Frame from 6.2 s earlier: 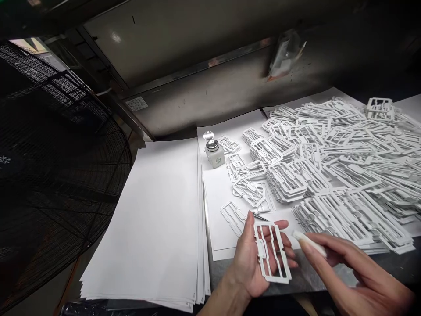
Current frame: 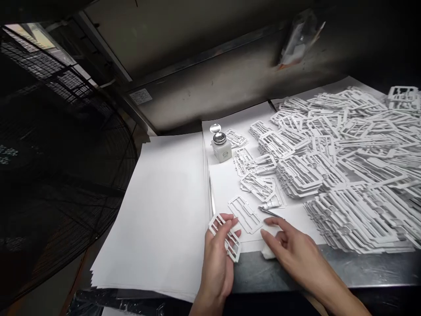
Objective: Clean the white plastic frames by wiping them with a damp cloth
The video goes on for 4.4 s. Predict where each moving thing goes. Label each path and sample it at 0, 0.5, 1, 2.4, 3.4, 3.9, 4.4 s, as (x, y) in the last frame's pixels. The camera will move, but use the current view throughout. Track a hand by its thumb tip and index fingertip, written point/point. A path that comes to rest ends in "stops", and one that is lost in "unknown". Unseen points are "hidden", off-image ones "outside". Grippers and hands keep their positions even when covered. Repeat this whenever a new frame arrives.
white plastic frame: (225, 238) (235, 241) (250, 241) (243, 237) (243, 238) (251, 237) (250, 260)
white plastic frame: (244, 214) (261, 238) (285, 258) (273, 244) (274, 247) (270, 247) (261, 251)
folded white cloth: (268, 251) (292, 281) (292, 234) hidden hidden hidden (285, 230)
left hand: (231, 220)/(230, 218) (245, 222)/(241, 218) (274, 236)/(268, 237) (259, 226)/(255, 229) (260, 230)/(258, 233) (270, 234)/(261, 218) (246, 229)/(274, 230)
right hand: (265, 231)/(266, 227) (271, 247)/(276, 264) (290, 241)/(287, 227) unknown

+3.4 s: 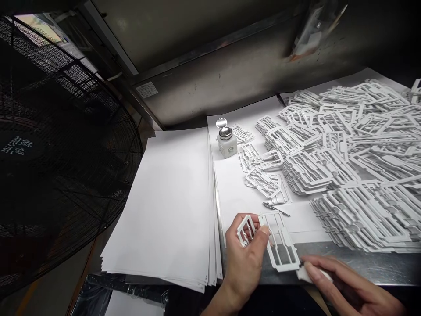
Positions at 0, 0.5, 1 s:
white plastic frame: (247, 232) (256, 231) (254, 253)
white plastic frame: (279, 241) (275, 241) (266, 244)
left hand: (265, 224)/(263, 227) (275, 228)/(266, 213) (251, 223)/(279, 225)

